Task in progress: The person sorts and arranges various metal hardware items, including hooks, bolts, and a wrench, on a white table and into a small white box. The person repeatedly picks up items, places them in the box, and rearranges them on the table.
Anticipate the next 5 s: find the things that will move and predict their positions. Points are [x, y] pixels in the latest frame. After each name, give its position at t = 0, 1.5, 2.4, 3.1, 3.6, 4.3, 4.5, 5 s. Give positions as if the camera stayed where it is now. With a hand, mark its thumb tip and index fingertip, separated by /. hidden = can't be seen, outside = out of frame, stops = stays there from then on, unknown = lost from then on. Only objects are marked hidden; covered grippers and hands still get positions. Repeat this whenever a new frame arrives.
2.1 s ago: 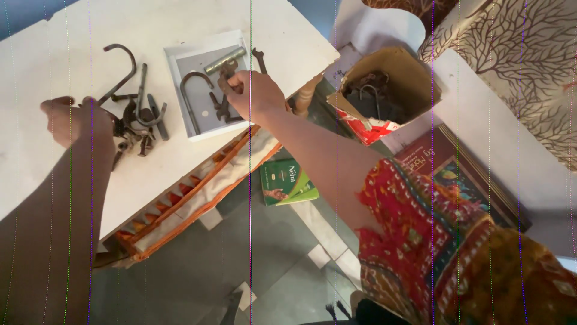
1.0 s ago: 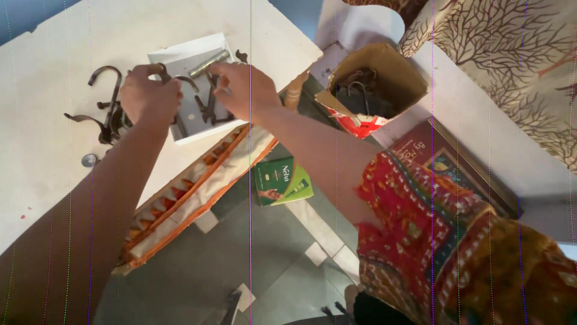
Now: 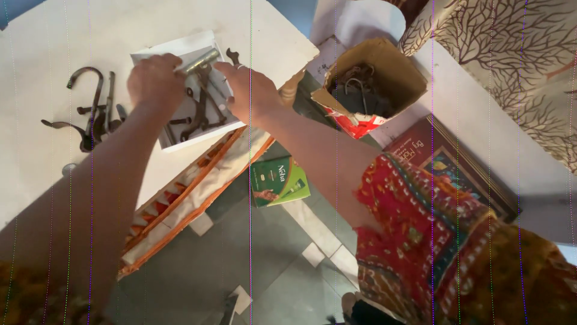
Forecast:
small white box: [188, 90] [191, 99] [181, 99] [177, 97] [182, 96] [185, 97] [182, 92] [175, 91]
rusty open-end wrench: [203, 93] [189, 98] hidden hidden hidden hidden [135, 100] [135, 100]
thick silver metal cylinder: [199, 62] [195, 69] [172, 65] [180, 74] [174, 66] [191, 17] [217, 79] [209, 103]
left hand: [182, 73]/[179, 66] [187, 72]/[176, 66] [166, 76]/[154, 66] [178, 96]/[166, 56] [169, 86]/[156, 73] [190, 35]/[183, 18] [214, 88]/[207, 79] [203, 111]/[197, 101]
right hand: [231, 100]/[218, 62] [244, 101]/[236, 64] [228, 123]/[201, 82] [217, 118]/[208, 80] [219, 120]/[215, 85] [236, 102]/[231, 63] [246, 93]/[240, 58] [231, 100]/[223, 60]

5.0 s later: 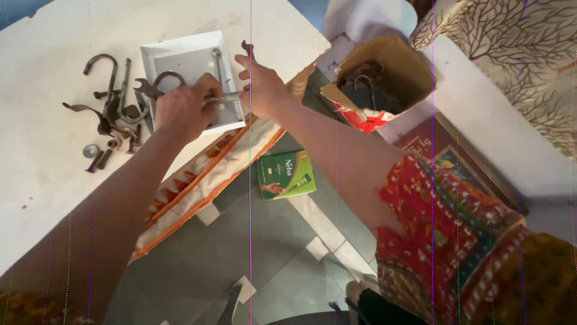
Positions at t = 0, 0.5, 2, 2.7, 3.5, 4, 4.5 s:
small white box: [192, 86] [186, 82] [190, 85] [195, 78] [196, 80] [193, 79] [181, 91]
dark rusty J-hook: [160, 79] [160, 79] hidden hidden [171, 100] [182, 81] [170, 90]
rusty open-end wrench: [153, 93] [153, 93] [172, 86] [199, 83] [203, 88] stops
thick silver metal cylinder: [225, 97] [217, 103] [219, 115] stops
left hand: [218, 106]/[213, 96] [225, 110]/[221, 99] [157, 104]/[173, 86] [197, 99]/[207, 92] [161, 87]/[162, 83] [186, 101]/[178, 91] [177, 95]/[168, 97]
right hand: [245, 96]/[238, 57] [231, 104]/[225, 64] [239, 124]/[219, 102] [245, 109]/[228, 84] [248, 115]/[225, 94] [223, 143]/[206, 109] [215, 131]/[194, 103]

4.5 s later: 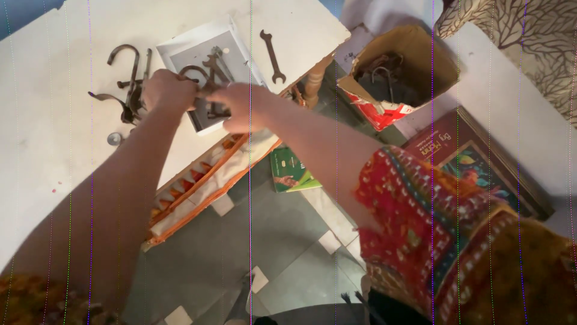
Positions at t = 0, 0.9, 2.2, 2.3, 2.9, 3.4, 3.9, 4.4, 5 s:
rusty open-end wrench: [219, 74] [219, 74] [219, 74] [217, 91] [187, 87] [185, 94] [189, 98] [195, 83] [201, 65]
slim dark open-end wrench: [273, 56] [273, 56] [263, 66] [234, 73] [212, 86] [204, 79] [198, 76] [209, 67] [201, 56]
left hand: [196, 88]/[186, 89] [286, 124]/[275, 84] [182, 74]/[189, 69] [199, 61]/[210, 66] [185, 85]/[191, 86] [176, 82]/[173, 78] [195, 75]/[178, 59] [216, 76]/[199, 70] [213, 75]/[188, 78]
right hand: [232, 125]/[212, 97] [292, 92]/[295, 63] [263, 90]/[270, 82] [234, 94]/[241, 83] [225, 121]/[221, 112] [224, 114]/[213, 105] [229, 106]/[217, 96] [228, 93]/[229, 83] [221, 72]/[228, 78]

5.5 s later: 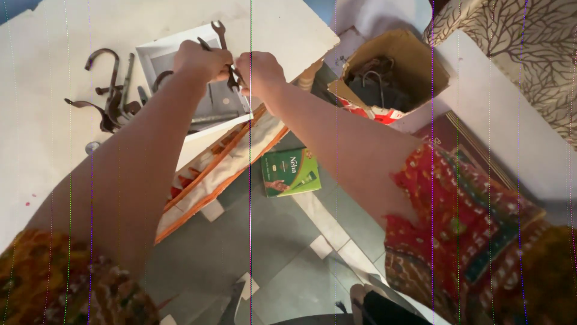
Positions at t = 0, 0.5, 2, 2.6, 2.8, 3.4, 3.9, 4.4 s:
rusty open-end wrench: [215, 61] [209, 74] [204, 78] stops
slim dark open-end wrench: [225, 54] [219, 67] [208, 75] stops
pair of rusty bolts: [86, 172] [86, 172] [86, 172] [69, 165] [75, 165] [87, 152] [160, 95] [226, 74]
left hand: [229, 57]/[222, 62] [212, 73]/[205, 62] [98, 144]/[88, 132] [92, 160]/[84, 154] [93, 165]/[85, 150] [101, 151]/[92, 144] [165, 93]/[166, 94] [215, 73]/[225, 74]
right hand: [236, 58]/[236, 71] [227, 77]/[225, 52] [153, 137]/[121, 119] [164, 133]/[135, 118] [171, 128]/[142, 113] [191, 120]/[162, 100] [167, 96]/[160, 62] [226, 74]/[225, 62]

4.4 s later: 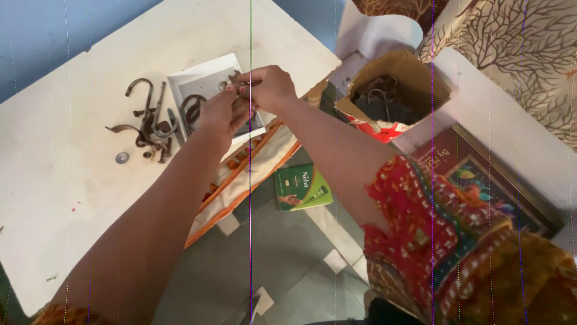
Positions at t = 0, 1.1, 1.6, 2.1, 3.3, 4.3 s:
long rusty J-hook: [149, 99] [149, 99] [149, 99] [138, 98] [99, 72] [252, 47]
curved flat metal lever: [124, 128] [124, 128] hidden hidden [82, 92] [189, 61]
left hand: [232, 89]/[241, 90] [230, 105]/[223, 102] [165, 120]/[150, 115] [140, 139]/[128, 120] [80, 82]/[69, 69] [199, 67]/[189, 59]
right hand: [242, 90]/[241, 80] [240, 120]/[244, 116] [222, 98]/[209, 77] [207, 123]/[188, 101] [192, 95]/[175, 58] [256, 55]/[263, 56]

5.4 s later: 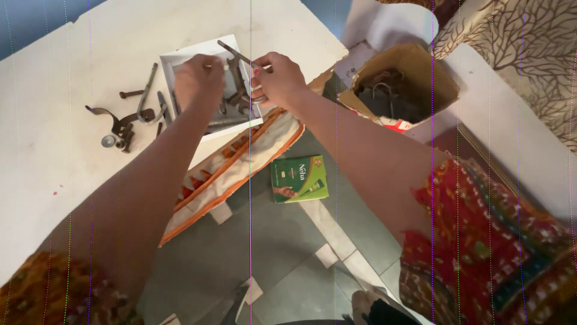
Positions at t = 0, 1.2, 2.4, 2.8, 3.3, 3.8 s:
long rusty J-hook: [248, 61] [233, 102] [229, 111] stops
silver J-hook: [147, 91] [147, 91] [147, 91] [142, 93] [125, 87] [209, 71]
curved flat metal lever: [219, 95] [214, 81] stops
left hand: [218, 61]/[217, 66] [234, 88]/[230, 76] [134, 95]/[129, 90] [148, 113]/[142, 117] [138, 95]/[127, 102] [211, 82]/[205, 84]
right hand: [256, 71]/[254, 68] [259, 97]/[255, 94] [238, 91]/[216, 58] [223, 107]/[204, 77] [255, 94]/[240, 55] [267, 88]/[254, 40]

